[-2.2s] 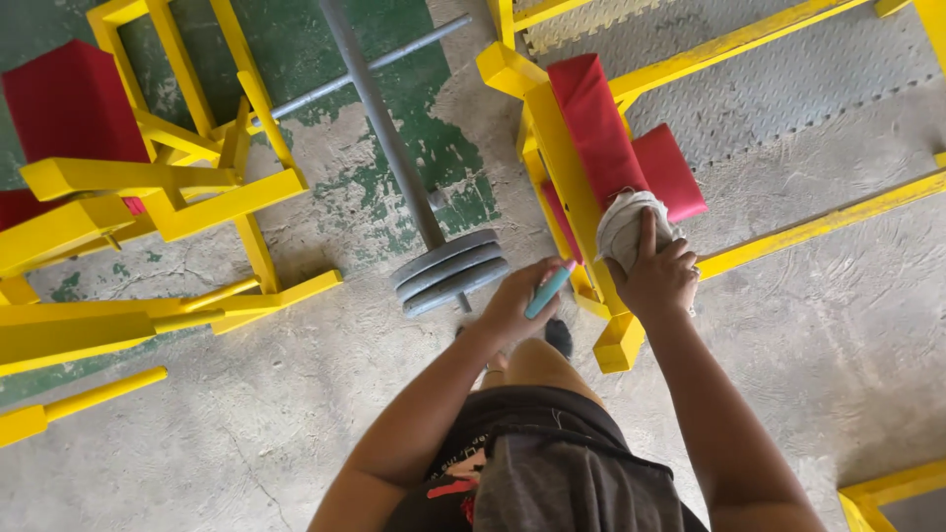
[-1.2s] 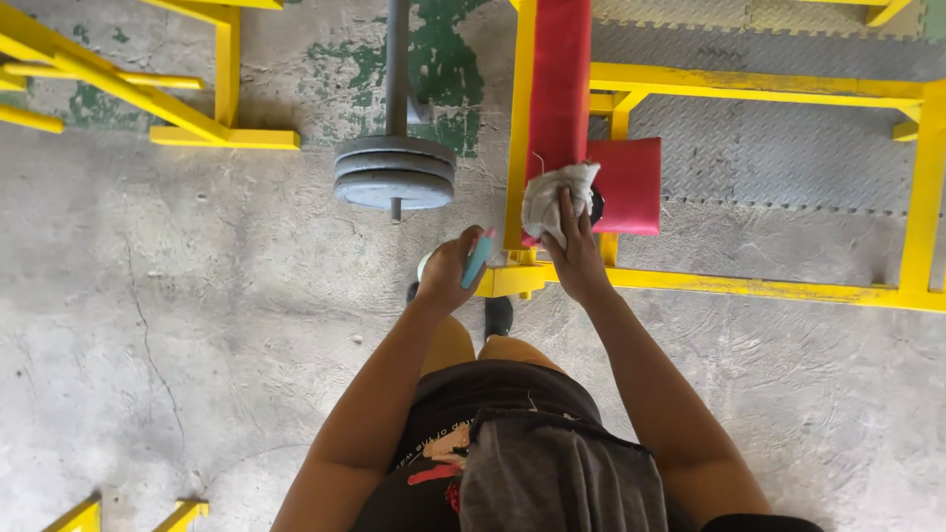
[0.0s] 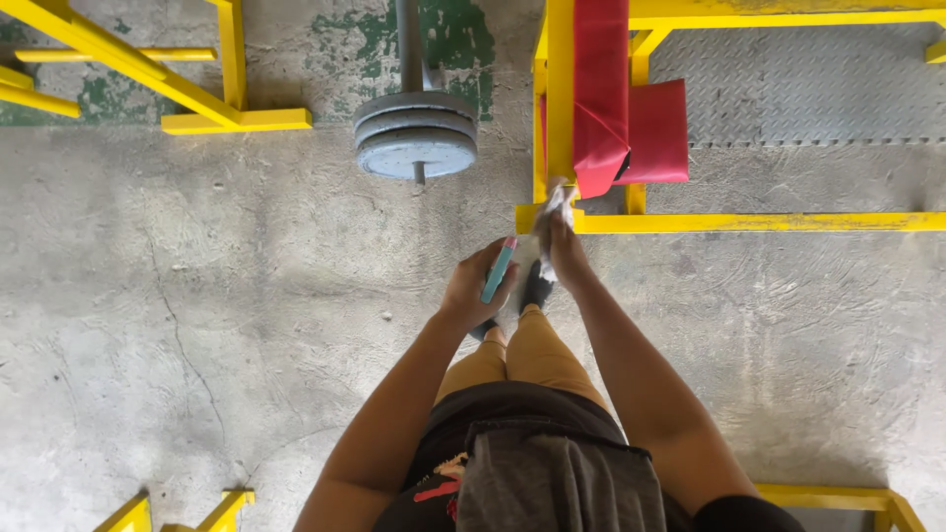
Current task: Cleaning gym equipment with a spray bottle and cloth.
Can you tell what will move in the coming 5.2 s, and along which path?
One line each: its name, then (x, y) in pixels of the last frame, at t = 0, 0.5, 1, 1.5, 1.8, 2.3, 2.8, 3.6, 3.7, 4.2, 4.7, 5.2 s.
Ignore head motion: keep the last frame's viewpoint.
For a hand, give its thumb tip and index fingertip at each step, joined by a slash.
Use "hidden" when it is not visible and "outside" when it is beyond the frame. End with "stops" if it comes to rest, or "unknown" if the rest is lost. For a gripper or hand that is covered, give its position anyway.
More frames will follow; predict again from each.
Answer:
spray bottle with teal trigger head and pink nozzle: (495, 275) (566, 215) (620, 158) (644, 142) (645, 143) (649, 135) (646, 138) (647, 144) (649, 144) (655, 134) (657, 120) (657, 138)
off-white cleaning cloth: (556, 222) (660, 184) (602, 78) (594, 55) (601, 75) (607, 7) (612, 79) (612, 142) (611, 113) outside (604, 160) (606, 168)
left hand: (516, 268)/(513, 237) (591, 201)/(576, 175) (630, 154)/(621, 116) (653, 137)/(638, 110) (646, 130)/(649, 108) (651, 122)/(647, 101) (649, 127)/(639, 104) (655, 127)/(641, 106) (658, 125)/(643, 106) (651, 114)/(639, 105) (650, 100)/(641, 93) (653, 118)/(650, 99)
right hand: (561, 216)/(545, 233) (701, 163)/(664, 149) (617, 92)/(600, 79) (606, 59)/(591, 59) (604, 61)/(574, 74) (612, 15)/(604, 6) (615, 65)/(589, 84) (612, 134)/(591, 139) (611, 112)/(592, 127) outside (607, 143)/(588, 169) (614, 176)/(591, 183)

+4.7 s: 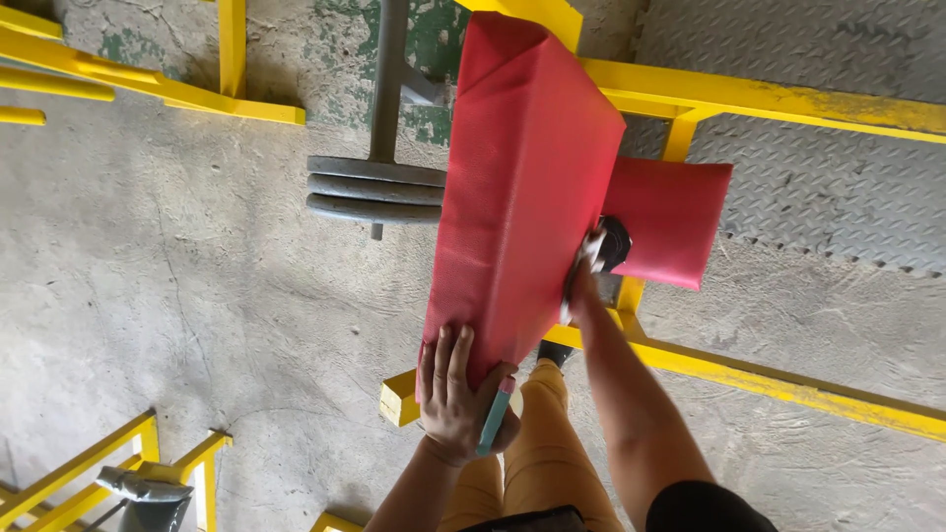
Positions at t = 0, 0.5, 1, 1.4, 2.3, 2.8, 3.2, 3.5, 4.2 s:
spray bottle with teal trigger head and pink nozzle: (497, 417) (495, 434) (476, 464) (474, 529) (543, 511) (545, 459) (558, 436) (584, 435) (612, 428)
off-white cleaning cloth: (585, 262) (543, 320) (538, 371) (573, 498) (636, 453) (728, 396) (551, 331) (719, 376) (635, 358)
left hand: (501, 384)/(504, 357) (500, 404)/(509, 374) (496, 457)/(508, 417) outside/(521, 524) (553, 519)/(573, 496) (556, 455)/(571, 434) (567, 428)/(579, 406) (595, 432)/(608, 410) (621, 427)/(634, 406)
right hand: (590, 248)/(570, 262) (542, 340)/(526, 326) (568, 392)/(545, 372) outside/(579, 480) (658, 470)/(636, 451) (710, 395)/(715, 380) (535, 354)/(531, 330) (687, 379)/(701, 358) (621, 378)/(613, 352)

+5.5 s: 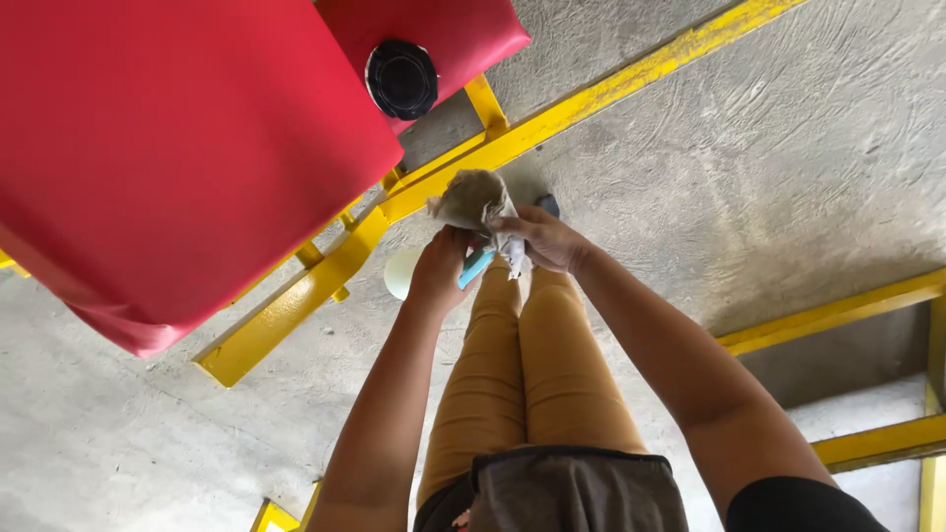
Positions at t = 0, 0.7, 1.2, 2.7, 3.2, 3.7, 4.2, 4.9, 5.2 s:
spray bottle with teal trigger head and pink nozzle: (451, 269) (543, 202) (690, 97) (662, 208) (748, 185) outside outside outside outside
off-white cleaning cloth: (480, 211) (576, 98) outside (626, 153) (788, 116) outside outside outside outside
left hand: (486, 262)/(476, 231) (551, 197)/(541, 170) (699, 94)/(694, 59) (674, 201)/(660, 171) (762, 190)/(747, 160) outside outside outside outside
right hand: (499, 222)/(485, 222) (564, 141)/(540, 113) outside (666, 140)/(636, 148) (827, 104)/(777, 108) outside outside outside outside

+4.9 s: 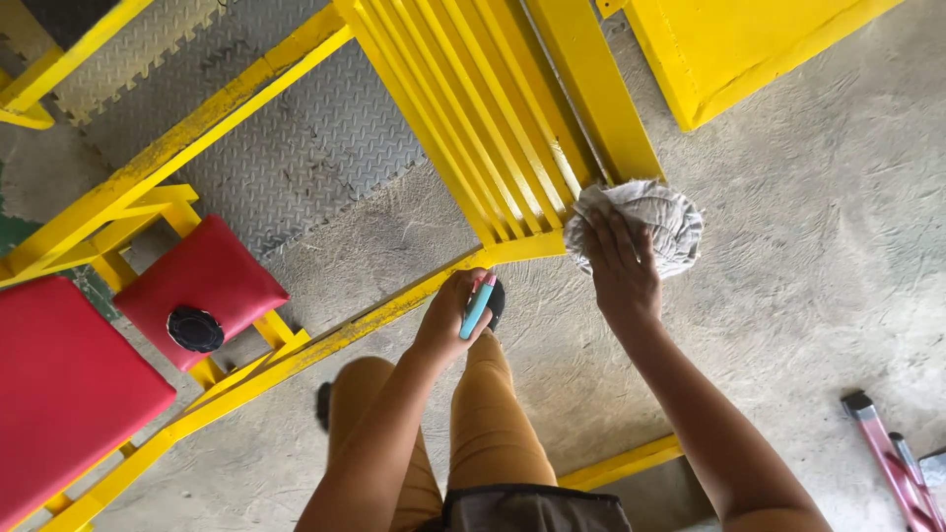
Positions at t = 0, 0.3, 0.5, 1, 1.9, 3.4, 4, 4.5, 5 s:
spray bottle with teal trigger head and pink nozzle: (475, 307) (494, 305) (488, 287) (399, 171) (325, 159) (297, 129) (317, 126) (444, 219) (426, 245)
off-white cleaning cloth: (636, 228) (595, 128) (609, 153) (556, 60) (548, 201) (407, 51) (464, 183) (560, 189) (549, 100)
left hand: (489, 311)/(489, 277) (512, 303)/(512, 269) (505, 285)/(505, 255) (414, 174)/(418, 144) (340, 158)/(337, 126) (318, 137)/(315, 99) (337, 131)/(333, 95) (456, 216)/(458, 191) (437, 243)/(440, 214)
right hand: (598, 253)/(589, 217) (553, 172)/(545, 123) (569, 188)/(560, 142) (501, 105)/(500, 52) (519, 217)/(505, 190) (396, 89)/(376, 62) (456, 206)/(445, 190) (553, 225)/(536, 190) (525, 139)/(527, 94)

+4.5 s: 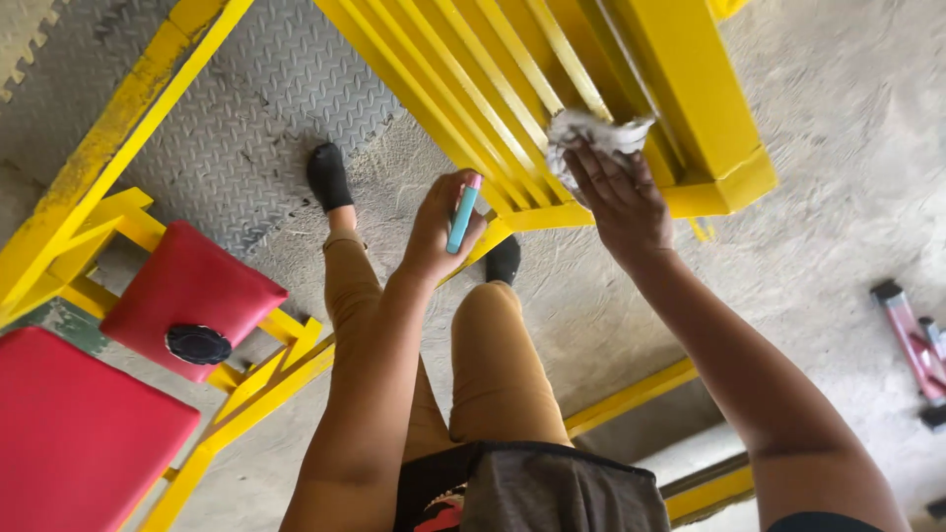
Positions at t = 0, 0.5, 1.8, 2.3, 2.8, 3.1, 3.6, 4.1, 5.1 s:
spray bottle with teal trigger head and pink nozzle: (461, 217) (447, 258) outside outside (123, 43) (145, 110) (100, 221) (42, 322) (9, 353)
off-white cleaning cloth: (597, 149) (576, 33) outside outside outside outside outside (61, 200) (40, 279)
left hand: (475, 210)/(472, 179) (460, 253)/(457, 218) outside (0, 118)/outside (150, 47)/outside (166, 102)/(126, 56) (111, 207)/(69, 188) (49, 307)/(17, 300) (10, 342)/outside
right hand: (591, 195)/(566, 156) (546, 91)/(547, 30) outside outside outside outside (204, 22)/(193, 3) (87, 228)/(33, 217) (40, 281)/(14, 265)

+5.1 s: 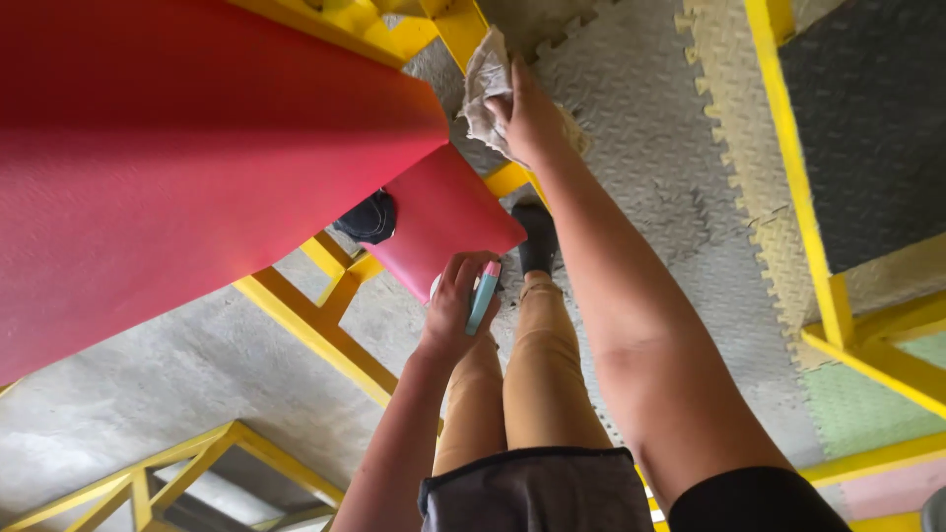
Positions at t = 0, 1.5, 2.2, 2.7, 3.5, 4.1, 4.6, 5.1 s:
spray bottle with teal trigger head and pink nozzle: (477, 299) outside outside outside outside outside outside outside
off-white cleaning cloth: (495, 98) outside outside outside outside outside outside outside
left hand: (492, 298)/(490, 257) outside outside outside outside outside outside outside
right hand: (494, 102)/(519, 62) outside outside outside outside outside outside outside

